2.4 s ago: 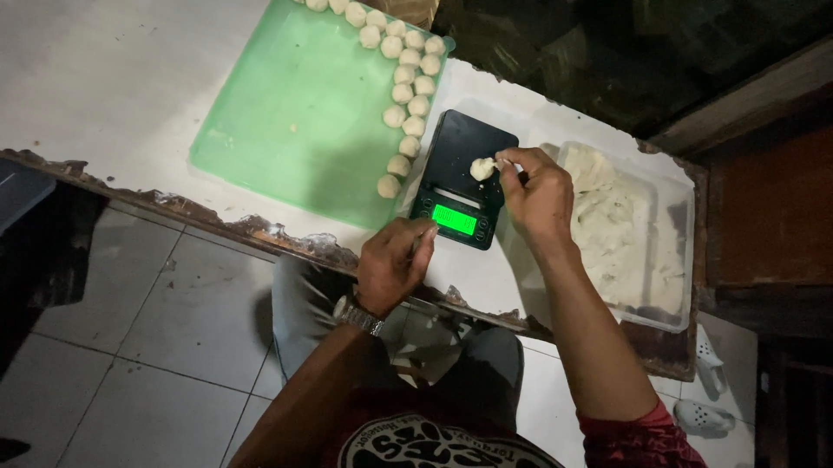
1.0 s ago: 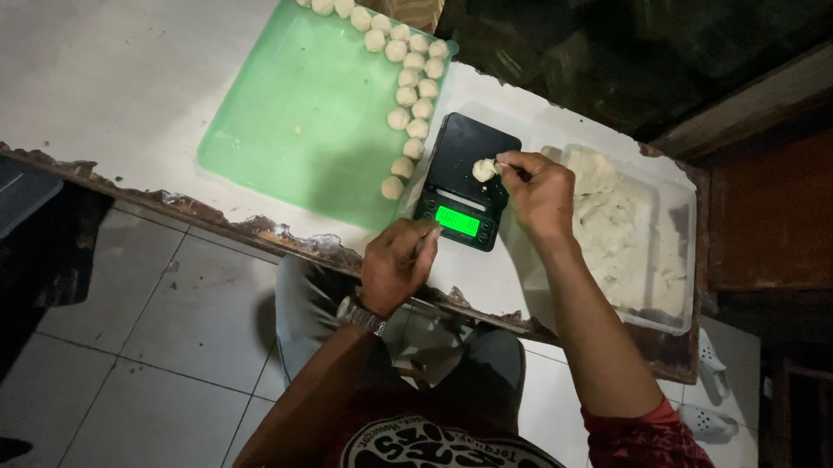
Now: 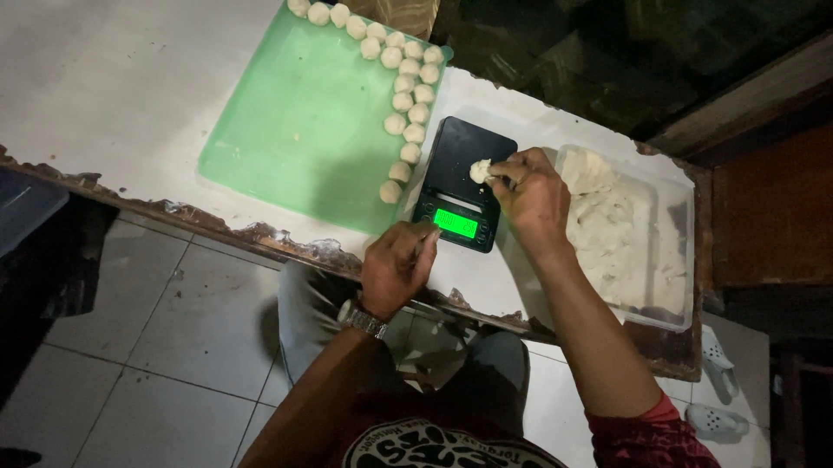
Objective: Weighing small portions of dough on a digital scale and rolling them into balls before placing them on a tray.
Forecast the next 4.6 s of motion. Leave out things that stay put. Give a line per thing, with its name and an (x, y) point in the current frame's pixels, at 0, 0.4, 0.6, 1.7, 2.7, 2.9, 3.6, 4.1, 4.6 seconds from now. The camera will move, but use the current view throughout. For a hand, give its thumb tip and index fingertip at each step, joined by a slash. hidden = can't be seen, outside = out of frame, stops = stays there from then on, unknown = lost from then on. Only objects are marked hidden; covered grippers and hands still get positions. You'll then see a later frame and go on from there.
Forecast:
small white dough ball: (480, 170) (482, 170) (483, 170) (498, 169) (498, 169) (505, 186) (527, 247) (503, 301) (473, 301)
left hand: (436, 235)/(436, 229) (438, 235)/(434, 231) (434, 234)/(431, 235) (440, 237)/(435, 235) (496, 206)/(503, 182) (492, 192)/(508, 164) (512, 230)/(526, 206) (500, 308)/(497, 282) (471, 282)/(467, 291)
right hand: (494, 181)/(492, 169) (504, 172)/(500, 161) (515, 160)/(510, 149) (653, 243)/(657, 233) (625, 250)/(628, 239) (626, 251)/(627, 241) (541, 277)/(544, 247) (492, 315)/(509, 287) (491, 308)/(489, 287)

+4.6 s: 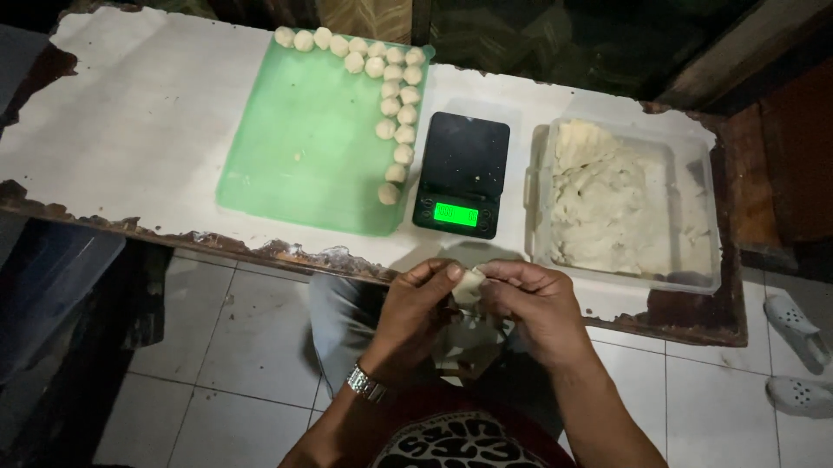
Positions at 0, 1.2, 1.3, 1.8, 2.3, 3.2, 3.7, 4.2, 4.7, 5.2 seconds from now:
small white dough ball: (467, 285) (447, 283) (454, 284) (448, 274) (447, 273) (457, 265) (428, 285) hidden hidden hidden
left hand: (462, 266)/(462, 275) (442, 281)/(453, 270) (448, 286)/(456, 271) (445, 286)/(442, 268) (446, 284)/(449, 262) (451, 312)/(439, 252) (408, 249)/(437, 227) (408, 271)/(366, 268) (402, 264)/(438, 256) (460, 315)/(462, 292)
right hand: (489, 290)/(486, 269) (477, 289)/(482, 262) (469, 289)/(471, 259) (469, 279)/(467, 263) (462, 281)/(461, 264) (465, 270)/(475, 256) (439, 287)/(438, 271) (466, 276)/(469, 257) (426, 284)/(415, 239) (402, 298)/(401, 242)

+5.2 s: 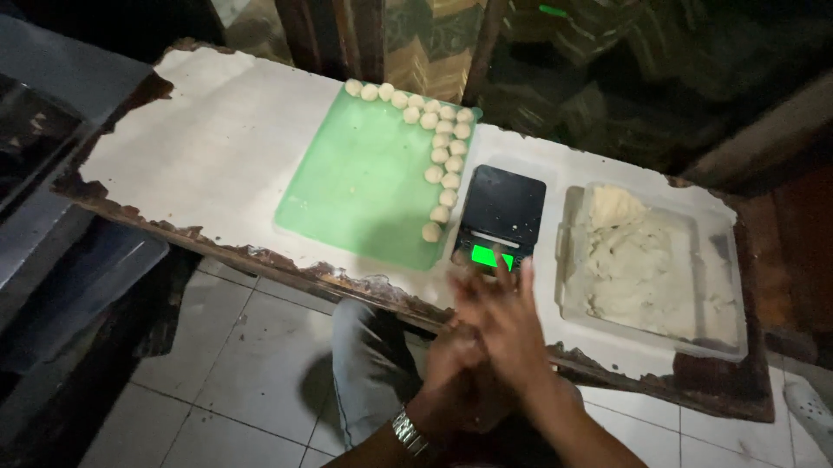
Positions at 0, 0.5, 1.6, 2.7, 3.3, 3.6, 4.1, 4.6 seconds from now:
small white dough ball: hidden (489, 303) (498, 312) (489, 309) (492, 312) (492, 311) (407, 195) (398, 96)
left hand: (505, 347)/(506, 326) (501, 308)/(502, 262) (485, 310)/(492, 295) (489, 331)/(483, 294) (497, 332)/(489, 298) (496, 325)/(487, 295) (413, 207)/(399, 183) (396, 109)/(391, 91)
right hand: (448, 326)/(457, 273) (515, 296)/(500, 319) (502, 328)/(500, 299) (500, 309)/(498, 301) (502, 315)/(501, 304) (512, 324)/(503, 324) (667, 297)/(670, 291) (653, 299)/(654, 289)

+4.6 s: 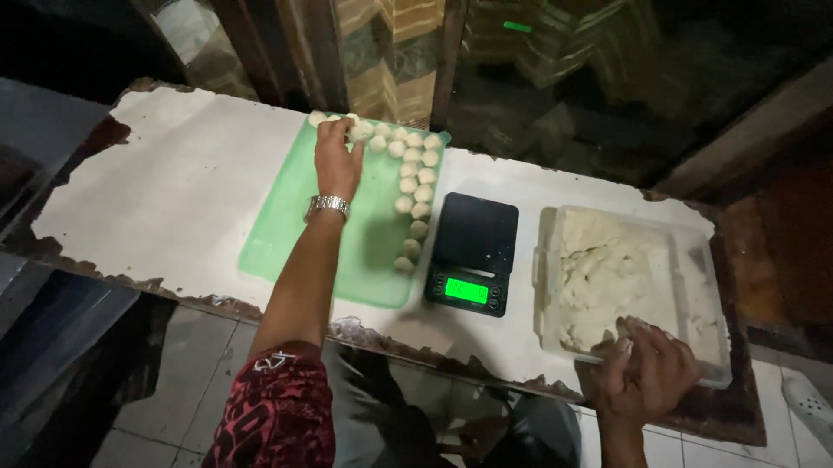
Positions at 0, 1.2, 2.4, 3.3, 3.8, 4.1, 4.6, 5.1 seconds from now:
small white dough ball: (361, 131) (361, 137) (372, 145) stops
small white dough ball: hidden hidden hidden (732, 349) (653, 344) (606, 340) (607, 359) (549, 364)
left hand: (362, 142)/(355, 124) (359, 146)/(350, 128) (618, 376)/(618, 362) (604, 362)/(615, 358) (667, 397)/(668, 346) (604, 326)/(606, 308) (595, 358)/(586, 348) (562, 366)/(564, 345)
right hand: (630, 337)/(630, 325) (633, 337)/(629, 330) (626, 303)/(622, 285) (737, 352)/(735, 332) (642, 365)/(635, 341) (676, 368)/(688, 350) (608, 390)/(617, 400) (636, 318)/(635, 296)

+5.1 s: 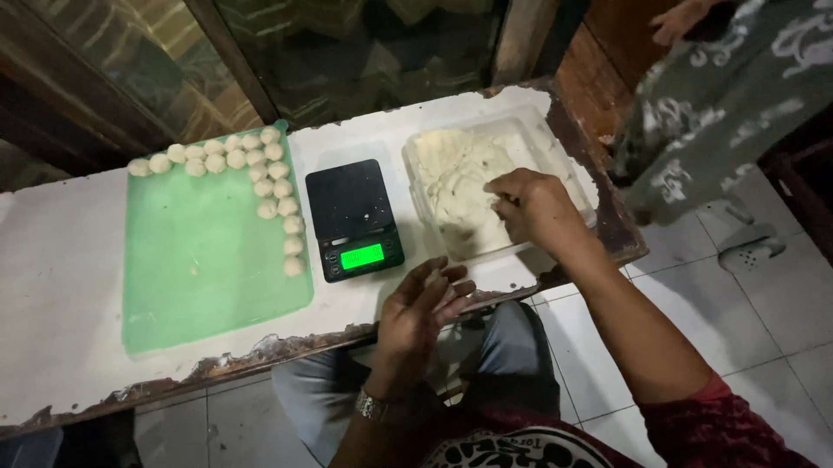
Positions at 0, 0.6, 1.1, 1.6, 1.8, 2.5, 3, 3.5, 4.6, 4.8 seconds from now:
small white dough ball: (436, 282) (454, 274) (456, 245) (455, 272) (447, 268) (463, 302) (465, 283) hidden (390, 313) (411, 312)
left hand: (442, 278)/(444, 259) (470, 269)/(466, 256) (454, 245)/(460, 222) (456, 264)/(454, 245) (460, 271)/(456, 246) (452, 296)/(450, 251) (406, 288)/(415, 244) (480, 349)/(466, 284) (373, 280)/(391, 256) (424, 297)/(410, 268)
right hand: (496, 206)/(487, 187) (503, 180)/(509, 174) (469, 256)/(457, 240) (487, 279)/(484, 229) (482, 292)/(493, 221) (470, 311)/(460, 280) (476, 298)/(482, 271) (460, 303)/(464, 305) (425, 335)/(415, 321) (429, 320)/(441, 308)

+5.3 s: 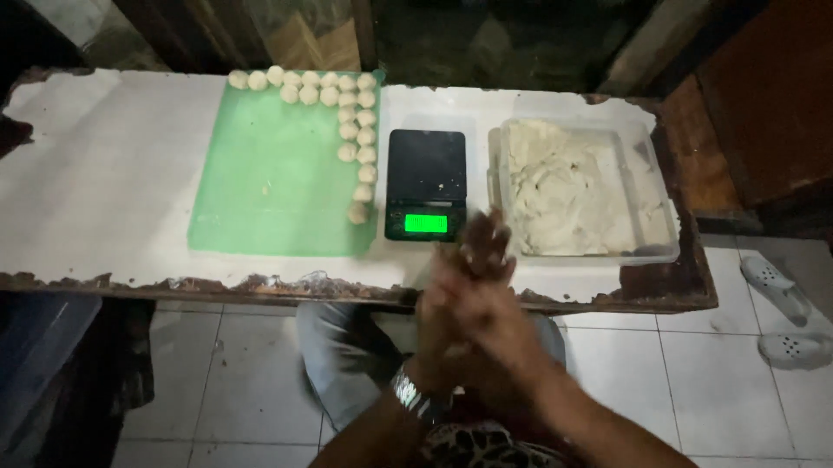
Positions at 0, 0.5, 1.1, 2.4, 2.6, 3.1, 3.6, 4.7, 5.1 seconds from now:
small white dough ball: hidden hidden (430, 282) (437, 288) (431, 285) (418, 172) (427, 161) stops
left hand: (479, 290)/(496, 278) (471, 298)/(494, 295) (432, 294)/(434, 265) (445, 297)/(434, 270) (426, 281)/(432, 268) (425, 185)/(417, 160) (434, 162)/(430, 146) (417, 156)/(411, 142) (388, 254)/(394, 247)
right hand: (474, 296)/(456, 263) (450, 285)/(441, 227) (474, 285)/(466, 259) (486, 299)/(483, 293) (522, 286)/(521, 280) (636, 265)/(654, 251) (637, 264)/(657, 252) (638, 265)/(655, 253) (660, 235)/(666, 236)

